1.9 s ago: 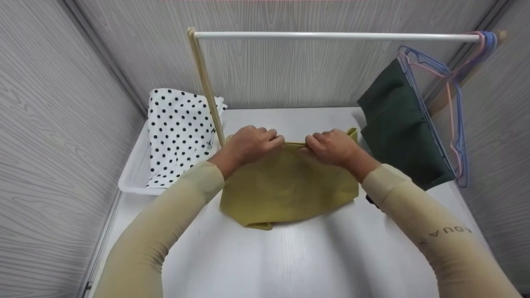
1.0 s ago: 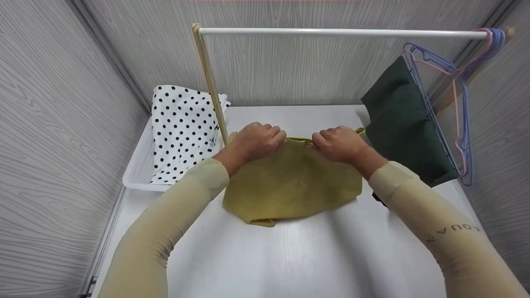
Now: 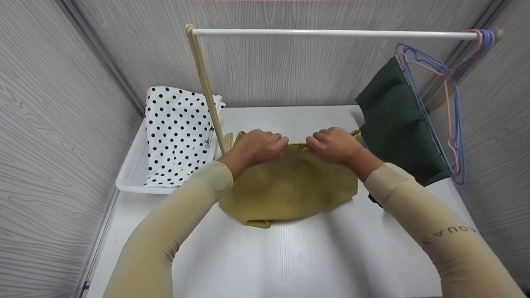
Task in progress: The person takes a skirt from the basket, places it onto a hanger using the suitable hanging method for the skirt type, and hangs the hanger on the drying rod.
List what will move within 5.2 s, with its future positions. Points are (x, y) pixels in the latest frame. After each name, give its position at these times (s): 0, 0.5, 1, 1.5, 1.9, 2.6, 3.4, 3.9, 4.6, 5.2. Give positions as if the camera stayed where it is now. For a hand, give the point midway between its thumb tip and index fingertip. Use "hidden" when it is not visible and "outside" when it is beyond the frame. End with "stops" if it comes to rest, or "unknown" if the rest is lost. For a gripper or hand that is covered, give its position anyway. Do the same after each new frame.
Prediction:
left hand: (277, 140) (262, 137) (261, 136) (259, 136) (256, 137) (246, 136) (237, 139) (243, 133) (276, 127) (289, 134)
right hand: (305, 143) (316, 142) (319, 141) (326, 141) (330, 142) (334, 142) (346, 142) (355, 146) (340, 142) (298, 127)

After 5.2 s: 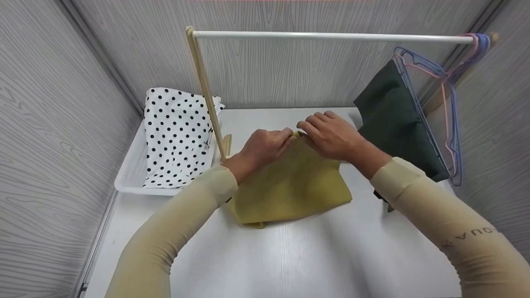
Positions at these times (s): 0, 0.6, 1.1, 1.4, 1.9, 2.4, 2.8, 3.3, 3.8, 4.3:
mustard yellow skirt: (289, 184) (288, 187) (291, 182) (292, 181) (295, 176) (298, 172) (298, 168) (299, 165) (302, 164) (307, 162)
left hand: (288, 135) (288, 138) (277, 138) (270, 140) (263, 138) (253, 138) (246, 140) (240, 142) (238, 143) (228, 141)
right hand: (297, 129) (298, 136) (312, 132) (315, 130) (320, 126) (332, 119) (342, 114) (349, 113) (358, 113) (369, 111)

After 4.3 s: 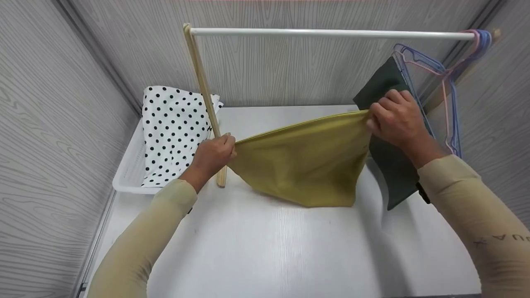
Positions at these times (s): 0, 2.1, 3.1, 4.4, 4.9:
mustard yellow skirt: (306, 161) (291, 151) (291, 162) stops
left hand: (226, 140) (231, 107) (271, 191) (273, 185) (247, 194)
right hand: (369, 109) (355, 124) (313, 194) stops

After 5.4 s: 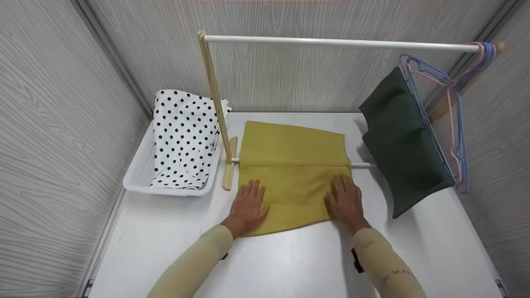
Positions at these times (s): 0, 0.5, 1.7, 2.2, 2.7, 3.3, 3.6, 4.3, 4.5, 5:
blue plastic hanger: hidden hidden hidden hidden hidden hidden hidden (461, 118) (457, 118) (444, 114)
right hand: (325, 185) (322, 185) (319, 184) (324, 177) (346, 148) (402, 90) (457, 84) (457, 100) (454, 102) (440, 90)

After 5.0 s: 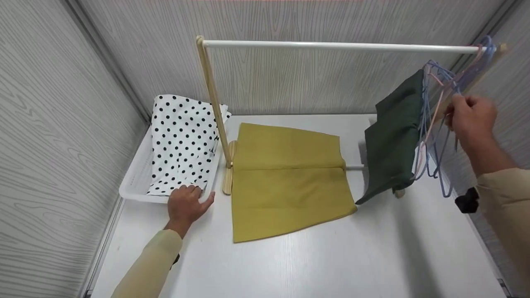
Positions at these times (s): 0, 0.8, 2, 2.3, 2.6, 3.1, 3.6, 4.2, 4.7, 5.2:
blue plastic hanger: (450, 121) (449, 116) (370, 150) (329, 165) (306, 171) (275, 186) (260, 193) (300, 186) (322, 167) (349, 179)
right hand: (446, 97) (448, 87) (370, 113) (317, 148) (296, 157) (263, 175) (253, 186) (286, 164) (328, 141) (354, 146)

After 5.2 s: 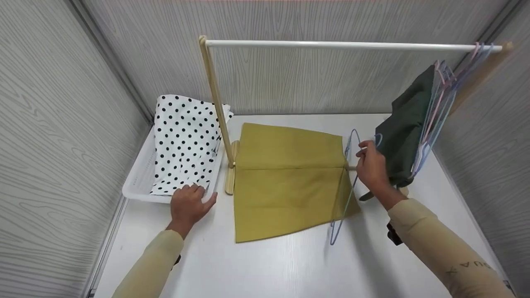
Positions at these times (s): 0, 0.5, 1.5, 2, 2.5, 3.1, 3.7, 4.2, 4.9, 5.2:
blue plastic hanger: (352, 179) (365, 183) (369, 185) (373, 186) (370, 182) (369, 178) (369, 178) (365, 177) (352, 176) (351, 175)
left hand: (205, 190) (206, 189) (206, 188) (261, 200) (317, 212) (322, 209) (326, 201) (307, 174) (320, 181) (336, 193)
right hand: (357, 146) (360, 158) (366, 182) (366, 184) (365, 177) (369, 169) (372, 165) (366, 165) (353, 163) (351, 161)

